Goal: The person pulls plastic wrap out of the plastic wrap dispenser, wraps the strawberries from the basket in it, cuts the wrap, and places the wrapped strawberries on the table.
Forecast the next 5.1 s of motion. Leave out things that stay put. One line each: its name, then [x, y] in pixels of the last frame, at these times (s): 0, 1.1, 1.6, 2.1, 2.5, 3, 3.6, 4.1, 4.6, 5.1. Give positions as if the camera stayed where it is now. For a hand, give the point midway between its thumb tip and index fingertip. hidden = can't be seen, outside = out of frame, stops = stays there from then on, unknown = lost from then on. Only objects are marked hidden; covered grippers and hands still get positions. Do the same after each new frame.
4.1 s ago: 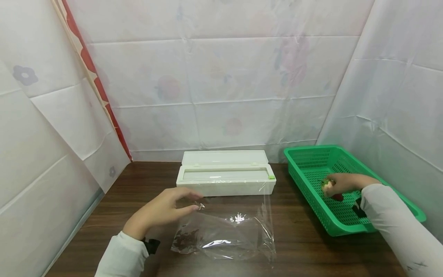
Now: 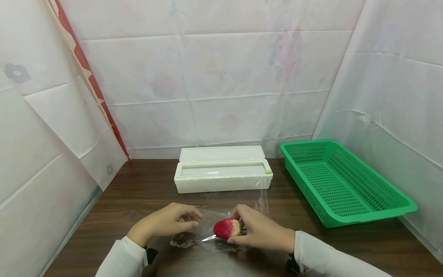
red strawberry: [227, 229] [225, 238] [227, 236] [227, 237] [227, 237] [227, 237] [227, 239] [227, 234] [226, 226] [226, 217]
clear plastic wrap sheet: [220, 219] [223, 218] [223, 218] [225, 219] [225, 218] [225, 219] [226, 219] [225, 215] [226, 210] [226, 207]
left hand: [194, 223] [210, 238] [210, 237] [203, 252] [201, 255] [200, 255] [206, 242] [203, 232] [202, 224] [203, 214]
right hand: [223, 233] [221, 240] [224, 238] [242, 244] [243, 253] [245, 252] [238, 236] [237, 230] [239, 222] [237, 211]

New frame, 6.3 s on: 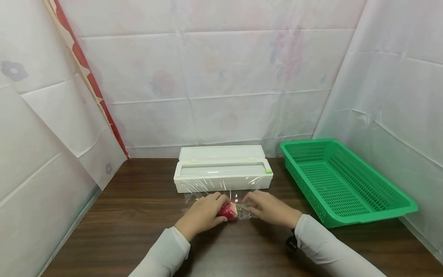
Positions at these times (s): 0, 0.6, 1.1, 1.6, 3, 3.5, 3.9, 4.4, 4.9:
red strawberry: [229, 211] [227, 207] [226, 204] [224, 199] [224, 194] stops
clear plastic wrap sheet: [230, 203] [227, 200] [226, 198] [224, 196] [223, 192] [216, 194] [213, 194] stops
left hand: [221, 212] [220, 210] [220, 205] [216, 204] [215, 199] [202, 199] [199, 199] [193, 191] [170, 167]
right hand: [240, 208] [228, 209] [221, 206] [220, 202] [219, 195] [220, 194] stops

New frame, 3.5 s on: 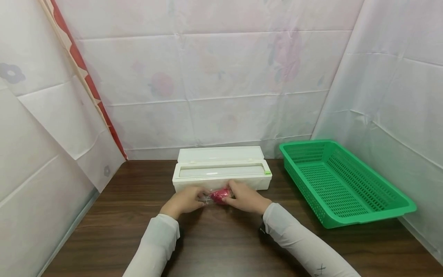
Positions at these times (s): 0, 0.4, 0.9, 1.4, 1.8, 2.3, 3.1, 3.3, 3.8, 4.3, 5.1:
left hand: [201, 201] [198, 200] [192, 193] [168, 168] [170, 172] [172, 175] stops
right hand: [219, 196] [219, 194] [218, 193] [219, 193] [220, 193] [220, 193] [236, 173] [244, 167] [257, 168] [259, 174] [260, 176]

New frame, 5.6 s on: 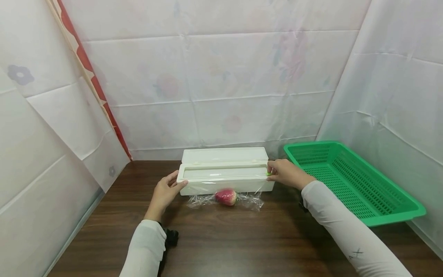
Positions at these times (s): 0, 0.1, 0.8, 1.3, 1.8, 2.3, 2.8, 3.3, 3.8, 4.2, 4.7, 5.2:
small green slide cutter: [269, 174] [268, 174] [267, 174] [263, 174] [259, 174] [258, 174] [259, 174] [258, 174] [256, 174] [255, 174] [253, 174] [249, 175]
right hand: [263, 177] [263, 178] [261, 178] [259, 178] [258, 177] [254, 176] [252, 178] [252, 179] [251, 179] stops

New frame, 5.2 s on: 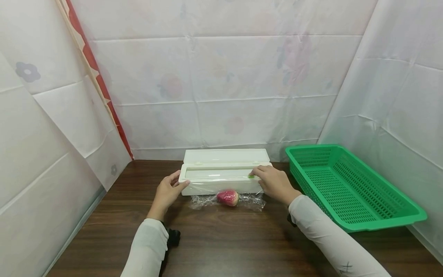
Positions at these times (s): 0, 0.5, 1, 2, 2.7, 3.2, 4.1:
small green slide cutter: [251, 176] [249, 175] [248, 176] [248, 176] [246, 176] [243, 176] [239, 177]
right hand: [249, 179] [247, 179] [246, 178] [241, 180] [239, 180] [238, 179] [235, 179]

